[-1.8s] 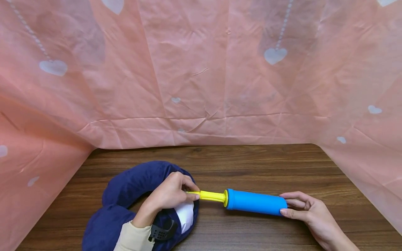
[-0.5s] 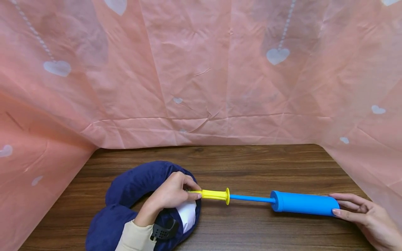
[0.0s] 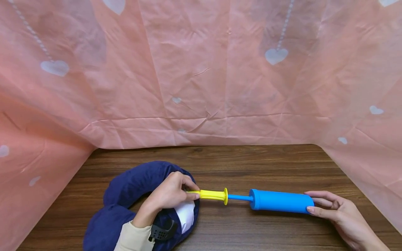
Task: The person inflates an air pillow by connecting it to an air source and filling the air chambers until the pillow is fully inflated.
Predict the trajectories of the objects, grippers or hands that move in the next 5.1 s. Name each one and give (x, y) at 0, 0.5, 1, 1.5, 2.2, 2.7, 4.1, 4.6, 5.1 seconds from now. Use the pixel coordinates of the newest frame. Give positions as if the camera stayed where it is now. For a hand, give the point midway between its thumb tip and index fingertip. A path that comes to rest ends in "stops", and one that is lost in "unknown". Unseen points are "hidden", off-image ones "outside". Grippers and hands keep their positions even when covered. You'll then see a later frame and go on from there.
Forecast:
blue and yellow hand pump: (272, 201) (248, 202) (251, 203) (288, 203) (268, 199) (247, 200) (269, 198) (248, 200) (257, 200)
right hand: (309, 199) (285, 201) (290, 201) (326, 201) (306, 199) (284, 200) (307, 198) (285, 200) (294, 200)

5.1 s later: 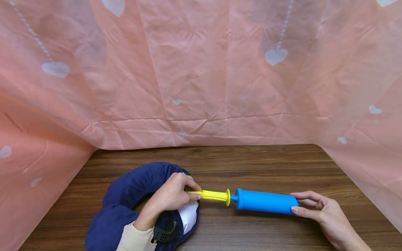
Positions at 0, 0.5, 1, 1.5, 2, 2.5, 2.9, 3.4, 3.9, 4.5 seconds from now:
blue and yellow hand pump: (257, 201) (285, 201) (280, 199) (256, 200) (251, 201) (283, 202) (290, 203) (262, 200) (249, 201) (277, 201)
right hand: (294, 201) (324, 200) (320, 199) (293, 200) (288, 201) (321, 201) (328, 202) (299, 199) (286, 201) (316, 198)

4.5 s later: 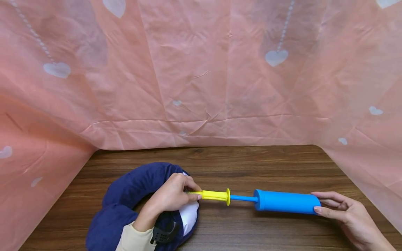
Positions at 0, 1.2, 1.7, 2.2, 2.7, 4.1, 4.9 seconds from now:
blue and yellow hand pump: (277, 202) (262, 199) (250, 201) (274, 201) (287, 200) (275, 200) (270, 200)
right hand: (316, 200) (299, 199) (289, 202) (312, 199) (326, 200) (314, 199) (309, 200)

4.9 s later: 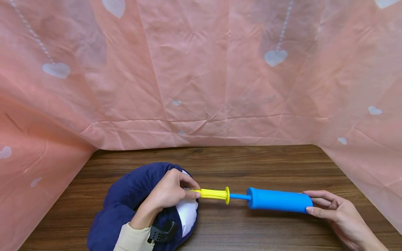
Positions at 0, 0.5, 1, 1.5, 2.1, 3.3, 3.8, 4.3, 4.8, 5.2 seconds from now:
blue and yellow hand pump: (269, 200) (250, 201) (275, 200) (297, 202) (260, 200) (300, 204) (285, 202) (253, 201) (251, 207) (250, 207)
right hand: (308, 199) (288, 202) (313, 199) (337, 201) (300, 200) (340, 203) (325, 201) (292, 201) (275, 205) (260, 203)

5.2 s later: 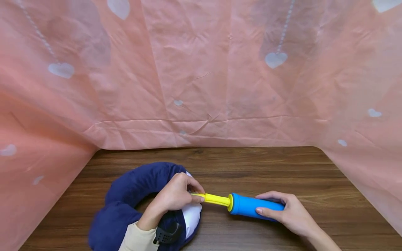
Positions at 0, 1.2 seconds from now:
right hand: (260, 203) (231, 203)

